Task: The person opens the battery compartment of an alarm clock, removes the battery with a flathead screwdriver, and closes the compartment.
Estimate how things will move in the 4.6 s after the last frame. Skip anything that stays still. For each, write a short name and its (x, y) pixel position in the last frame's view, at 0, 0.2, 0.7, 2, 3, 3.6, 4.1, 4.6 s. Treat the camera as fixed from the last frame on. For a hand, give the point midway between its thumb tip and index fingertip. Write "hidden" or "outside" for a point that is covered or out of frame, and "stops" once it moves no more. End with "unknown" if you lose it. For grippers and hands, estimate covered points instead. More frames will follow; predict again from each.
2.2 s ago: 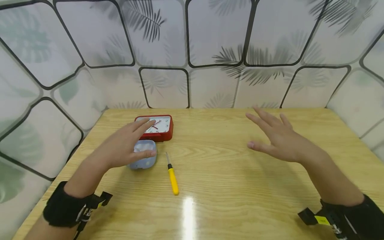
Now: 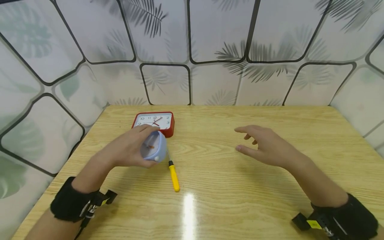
light blue alarm clock: (154, 147) (157, 146) (164, 145) (193, 148) (209, 136) (212, 141) (210, 143) (209, 144)
light blue battery cover: hidden hidden hidden hidden (213, 142) (213, 147) (211, 149) (210, 150)
left hand: (158, 146) (160, 145) (168, 144) (193, 143) (205, 128) (201, 129) (201, 132) (202, 134)
right hand: (236, 140) (231, 142) (224, 147) (210, 151) (215, 137) (216, 140) (215, 142) (214, 148)

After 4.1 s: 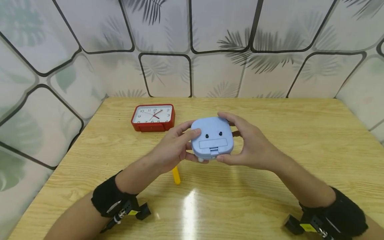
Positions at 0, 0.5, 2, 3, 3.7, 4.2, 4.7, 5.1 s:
light blue battery cover: (213, 143) (212, 145) (210, 151) (212, 152) (213, 151) (223, 143) (231, 132) (237, 125)
left hand: (203, 126) (204, 128) (208, 133) (209, 134) (209, 134) (207, 132) stops
right hand: (217, 136) (217, 144) (218, 155) (220, 156) (222, 155) (230, 146) (240, 134) (244, 127)

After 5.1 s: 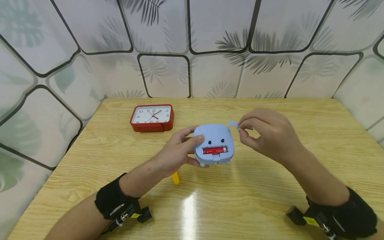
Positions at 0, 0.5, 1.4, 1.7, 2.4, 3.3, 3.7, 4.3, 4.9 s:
light blue alarm clock: (214, 144) (214, 144) (213, 144) (213, 144) (213, 144) (214, 143) (216, 146) (218, 144) (222, 144)
light blue battery cover: (235, 125) (240, 123) hidden hidden (251, 138) hidden hidden hidden hidden
left hand: (205, 132) (205, 132) (204, 132) (204, 132) (204, 132) (205, 132) (207, 134) (195, 123) (186, 141)
right hand: (242, 127) (245, 125) (254, 131) (256, 137) (256, 142) (221, 140) (217, 146) (218, 144) (222, 143)

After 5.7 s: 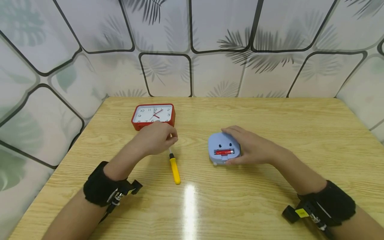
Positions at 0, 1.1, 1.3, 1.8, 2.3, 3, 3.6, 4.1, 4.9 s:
yellow-handled screwdriver: (173, 163) (173, 163) (179, 162) (193, 151) (204, 149) (215, 144) (221, 140) (226, 140) (240, 127)
left hand: (176, 142) (171, 161) (175, 162) (190, 153) (201, 154) (203, 155) (203, 153) (208, 156) (206, 157)
right hand: (223, 146) (223, 145) (223, 144) (223, 141) (216, 151) (226, 140) (228, 137) (224, 142) (237, 131)

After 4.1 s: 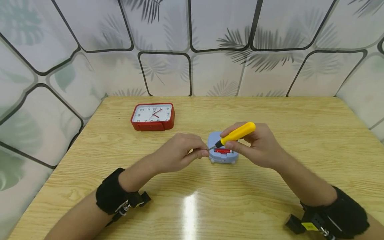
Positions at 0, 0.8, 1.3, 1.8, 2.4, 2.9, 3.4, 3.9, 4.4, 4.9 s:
light blue alarm clock: (223, 147) (223, 147) (223, 148) (214, 154) stops
yellow-handled screwdriver: (226, 140) (240, 127) (238, 130) (233, 136) (230, 140) (233, 139) (234, 141) (239, 141) (247, 144) (244, 142)
red battery: (223, 151) (223, 151) (223, 151) (214, 158) stops
left hand: (207, 156) (206, 157) (207, 161) (200, 167) (205, 158) stops
right hand: (224, 142) (237, 130) (235, 133) (229, 140) (226, 145) (230, 143) (230, 143) (234, 143) (245, 148) (239, 142)

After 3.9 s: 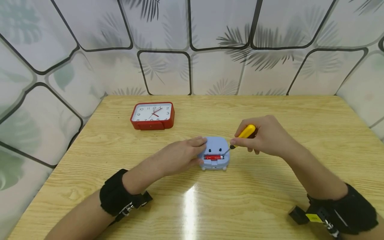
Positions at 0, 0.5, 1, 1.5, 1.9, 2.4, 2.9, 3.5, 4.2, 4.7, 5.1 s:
yellow-handled screwdriver: (239, 140) (247, 143) (244, 141) (234, 141) (232, 141) (237, 138) (246, 141) (247, 148) stops
right hand: (234, 142) (245, 148) (239, 141) (232, 141) (229, 142) (233, 139) (244, 144) (239, 154) stops

